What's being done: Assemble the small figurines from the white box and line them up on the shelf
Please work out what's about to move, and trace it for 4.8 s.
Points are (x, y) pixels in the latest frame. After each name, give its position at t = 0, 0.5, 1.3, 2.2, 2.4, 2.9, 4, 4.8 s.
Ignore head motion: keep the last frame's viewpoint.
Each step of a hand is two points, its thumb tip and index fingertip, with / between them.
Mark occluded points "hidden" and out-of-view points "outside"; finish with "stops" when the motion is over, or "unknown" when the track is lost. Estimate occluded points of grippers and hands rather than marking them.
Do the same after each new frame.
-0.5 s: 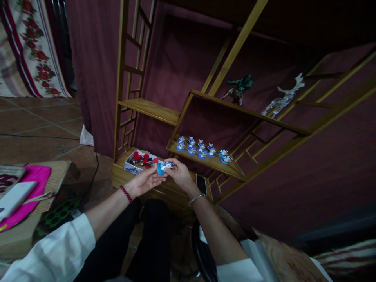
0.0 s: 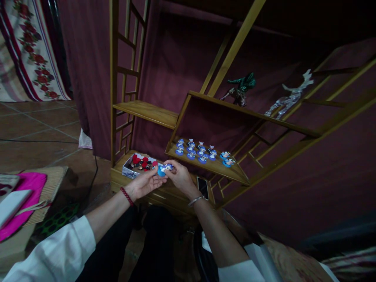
purple-haired figurine with light blue base: (164, 169) (169, 167) (174, 169) (182, 174) (187, 174) (196, 178) (209, 183) (212, 178)
left hand: (158, 167)/(164, 172) (163, 165)/(169, 170) (167, 167)/(173, 171) (176, 171)/(182, 177) (180, 171)/(187, 179) (188, 174)/(195, 183) (201, 179)/(208, 188) (206, 177)/(211, 182)
right hand: (166, 171)/(163, 165) (171, 168)/(168, 164) (176, 169)/(172, 165) (184, 174)/(180, 171) (189, 175)/(186, 167) (197, 178)/(193, 171) (211, 185)/(208, 172) (209, 186)/(209, 176)

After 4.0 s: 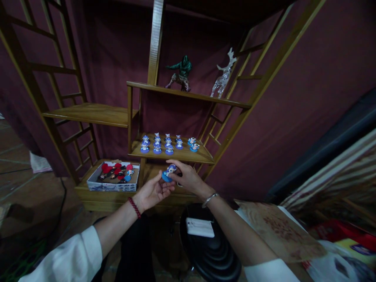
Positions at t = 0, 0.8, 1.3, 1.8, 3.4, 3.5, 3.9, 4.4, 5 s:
purple-haired figurine with light blue base: (169, 173) (173, 168) (181, 163) hidden (182, 150) stops
left hand: (162, 172)/(170, 178) (168, 168)/(173, 172) (175, 170)/(177, 166) (180, 167)/(181, 158) (183, 166)/(187, 157) (183, 166)/(187, 157) (184, 167)/(186, 157) (184, 165)/(187, 157) (181, 167)/(185, 156)
right hand: (170, 175)/(166, 163) (170, 176)/(171, 166) (177, 170)/(179, 160) unknown

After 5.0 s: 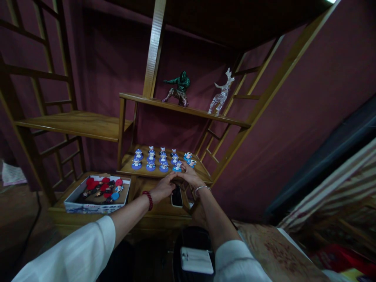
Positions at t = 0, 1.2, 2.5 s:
left hand: (176, 187)/(180, 174) (173, 189)/(179, 174) (133, 205)/(139, 203)
right hand: (176, 173)/(176, 164) (177, 173)/(179, 164) (131, 205)/(127, 198)

